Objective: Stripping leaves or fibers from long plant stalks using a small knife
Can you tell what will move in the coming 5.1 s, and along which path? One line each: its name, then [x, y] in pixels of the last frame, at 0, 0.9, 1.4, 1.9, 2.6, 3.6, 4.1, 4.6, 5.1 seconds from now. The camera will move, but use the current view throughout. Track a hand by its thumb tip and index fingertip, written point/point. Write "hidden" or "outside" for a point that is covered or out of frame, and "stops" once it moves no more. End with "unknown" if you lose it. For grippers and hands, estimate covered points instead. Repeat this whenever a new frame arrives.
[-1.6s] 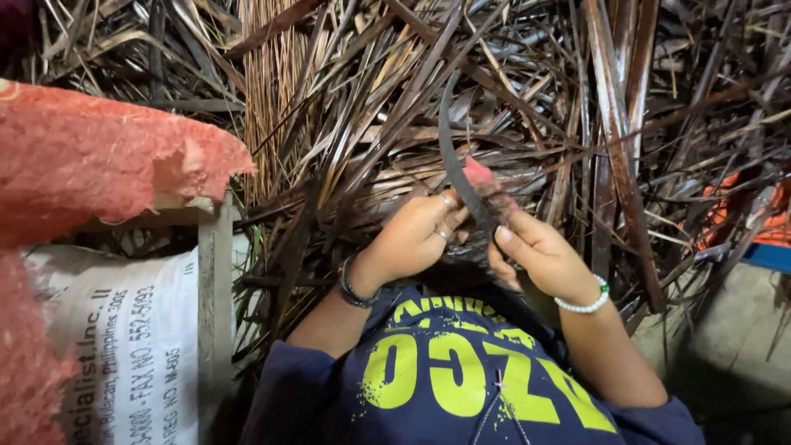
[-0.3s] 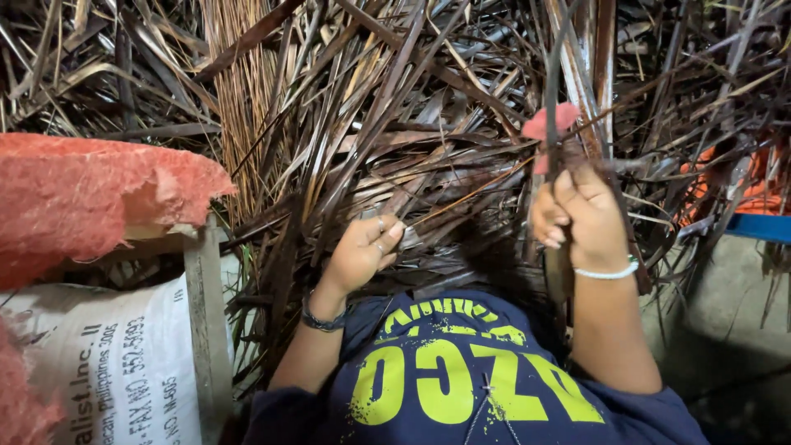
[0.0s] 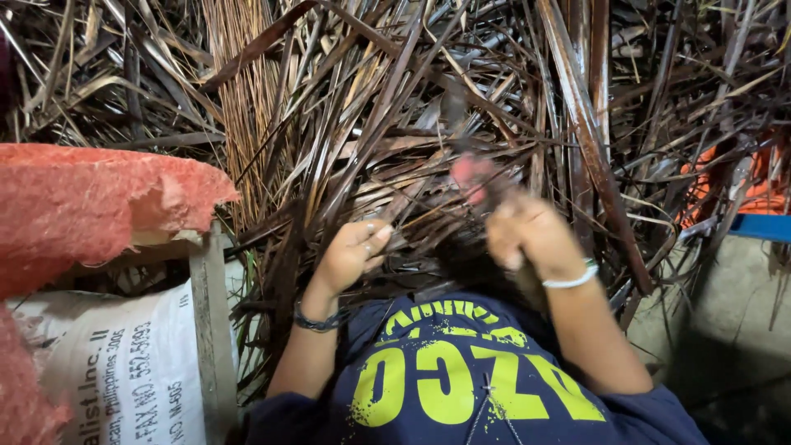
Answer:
curved knife with wooden handle: [484, 185] [605, 138] [745, 202] [449, 202] [551, 154] [489, 176] [545, 142] [443, 202] [566, 128]
thin palm leaf midrib: [501, 177] [485, 171] [486, 206] [507, 165] [503, 164] [504, 162] [495, 164] [461, 185] [484, 167]
left hand: [385, 230]/[391, 240] [329, 241]/[338, 238] [249, 246]/[248, 243] [415, 212]/[424, 197] [404, 218]/[410, 208] [396, 236]/[407, 233] [347, 259]/[358, 260] [376, 261]/[376, 281] [365, 259]/[365, 269]
right hand: [498, 216]/[490, 210] [597, 175]/[613, 156] outside/[787, 177] [472, 225]/[458, 192] [549, 173]/[536, 176] [505, 196]/[488, 193] [553, 153]/[537, 157] [469, 215]/[456, 216] [563, 144]/[542, 133]

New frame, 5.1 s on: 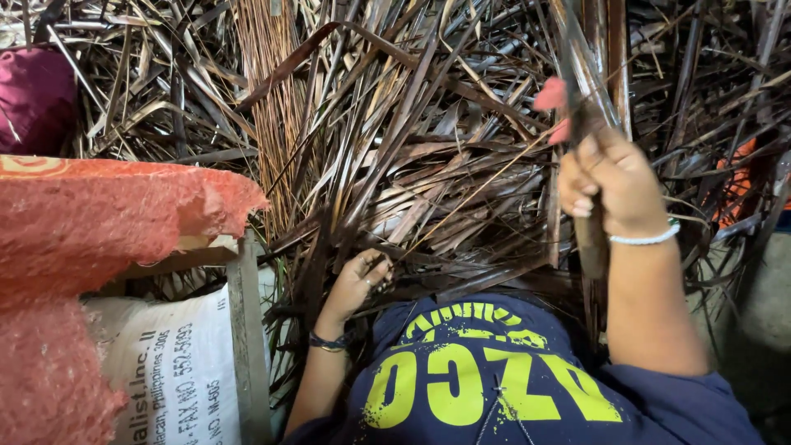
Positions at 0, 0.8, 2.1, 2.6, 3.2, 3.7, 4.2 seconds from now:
curved knife with wooden handle: [578, 127] [542, 140] [520, 162] [571, 143] [524, 166] [528, 166] [519, 172]
thin palm leaf midrib: [501, 171] [486, 182] [507, 179] [510, 173] [520, 176] [508, 180] [516, 175]
left hand: [387, 264]/[387, 274] [380, 274]/[379, 289] [419, 244]/[433, 248] [394, 259]/[404, 271] [433, 242]/[439, 235] [415, 249]/[419, 239] [429, 250]/[432, 242]
right hand: [577, 144]/[555, 134] [549, 156]/[533, 160] [531, 190]/[506, 172] [575, 170]/[555, 165] [541, 182]/[518, 175] [545, 185]/[517, 182] [537, 189]/[524, 195]

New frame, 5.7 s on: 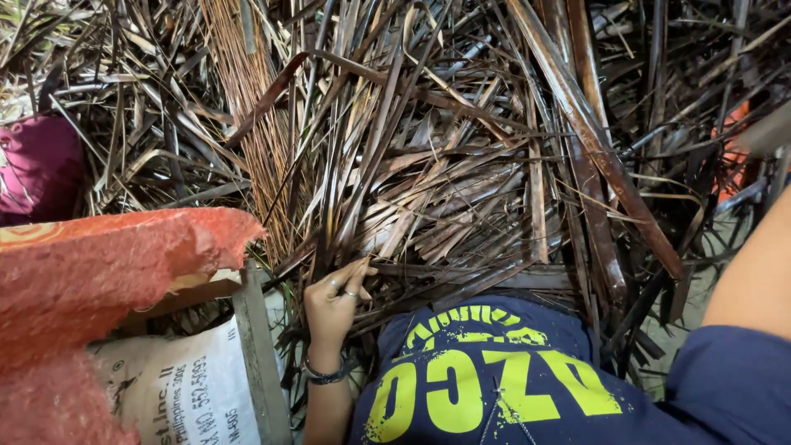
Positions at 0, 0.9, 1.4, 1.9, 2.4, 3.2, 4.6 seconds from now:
curved knife with wooden handle: [769, 131] [476, 188] [577, 128] [759, 105] [696, 189] [547, 177] [462, 216]
thin palm leaf midrib: [544, 167] [487, 175] [509, 170] [513, 174] [396, 245] [454, 205] [478, 223]
left hand: [363, 269]/[367, 260] [406, 264]/[411, 255] [396, 268]/[400, 256] [312, 269]/[319, 266] [50, 409]/[61, 304] [343, 259]/[361, 259] [456, 239]/[471, 250]
right hand: outside/[790, 61] [498, 205]/[479, 206] [584, 148]/[561, 128] [777, 103]/[746, 158] [729, 168]/[695, 216] [565, 174]/[543, 127] [487, 233]/[460, 218]

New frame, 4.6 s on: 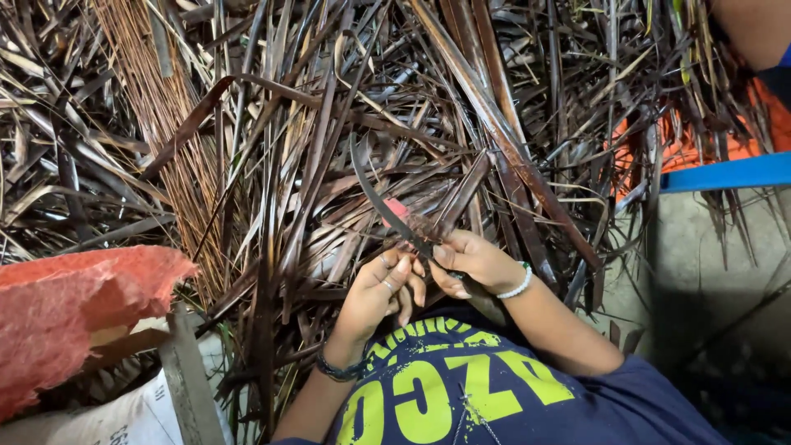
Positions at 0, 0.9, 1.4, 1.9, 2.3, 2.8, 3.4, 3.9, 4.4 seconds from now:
curved knife with wooden handle: [410, 235] [397, 208] [474, 98] [390, 220] [465, 160] [380, 206] [450, 124] [399, 200] [390, 205]
thin palm leaf midrib: [426, 241] [403, 225] [376, 232] [400, 220] [371, 218] [397, 218] [403, 221] [409, 216] [403, 224]
left hand: [407, 258]/[422, 268] [398, 237]/[414, 244] [368, 249]/[386, 259] [404, 229]/[414, 232] [363, 238]/[374, 238] [399, 223]/[406, 217] [399, 233]/[404, 223] [404, 230]/[419, 242] [401, 236]/[412, 254]
right hand: [435, 250]/[409, 237] [428, 211]/[414, 213] [499, 100]/[502, 119] [427, 222]/[403, 211] [490, 167]/[479, 184] [421, 213]/[404, 218] [493, 126]/[481, 120] [444, 210]/[435, 209] [425, 222]/[389, 185]

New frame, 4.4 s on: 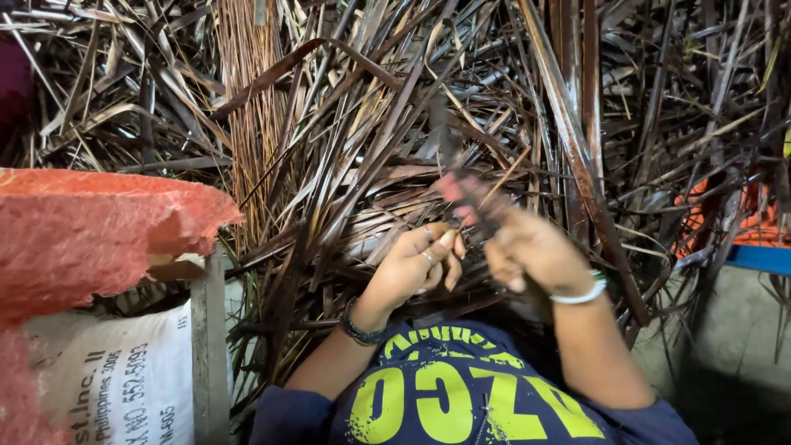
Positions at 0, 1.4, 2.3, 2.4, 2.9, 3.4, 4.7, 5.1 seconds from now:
curved knife with wooden handle: [476, 208] [672, 198] [595, 218] [595, 218] [595, 218] [536, 236] [514, 237] [507, 237]
thin palm leaf midrib: [460, 225] [187, 242] [238, 127] hidden hidden hidden hidden hidden
long brown palm leaf: [569, 136] [569, 136] [569, 136] [569, 136] [569, 136] [536, 119] [477, 98] [433, 86]
left hand: [452, 237]/[459, 257] [82, 247]/[189, 217] [206, 185]/[207, 179] [243, 167]/[248, 159] [247, 226]/[271, 195] [462, 236]/[468, 197] [452, 226]/[452, 203] [441, 223]/[428, 181]
right hand: [486, 229]/[459, 183] [683, 198]/[674, 204] [569, 222]/[616, 166] [564, 226]/[608, 170] [588, 273]/[609, 234] [513, 245]/[528, 211] [505, 243]/[504, 211] [506, 248]/[503, 216]

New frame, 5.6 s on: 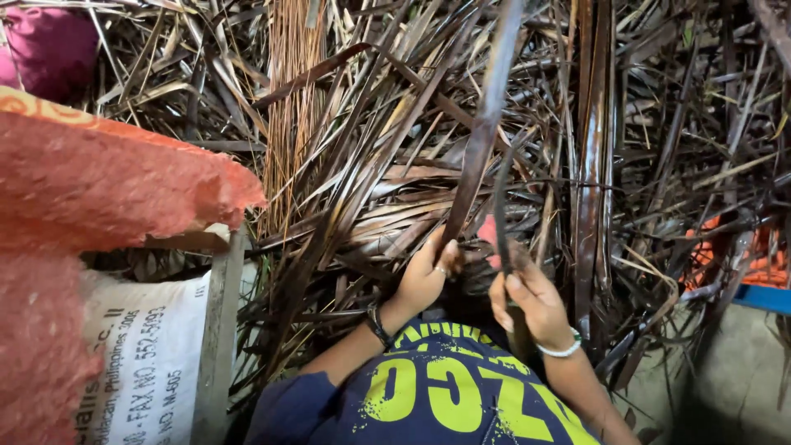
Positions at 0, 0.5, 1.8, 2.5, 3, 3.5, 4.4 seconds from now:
curved knife with wooden handle: [506, 257] [474, 238] [493, 224] [499, 220] [481, 224] [490, 217] [474, 224]
long brown palm leaf: [492, 99] [576, 113] [608, 126] [628, 213] [619, 159] [624, 157] [622, 228]
left hand: [458, 246]/[460, 225] [465, 240]/[471, 224] [447, 221]/[463, 212] [461, 211]/[470, 202] [458, 228]/[460, 236] [451, 219]/[463, 206] [449, 220]/[458, 213]
right hand: [511, 277]/[500, 243] [487, 261]/[475, 229] [494, 249]/[479, 210] [495, 232]/[483, 267] [485, 250]/[464, 229] [490, 227]/[474, 200] [485, 254]/[464, 257]

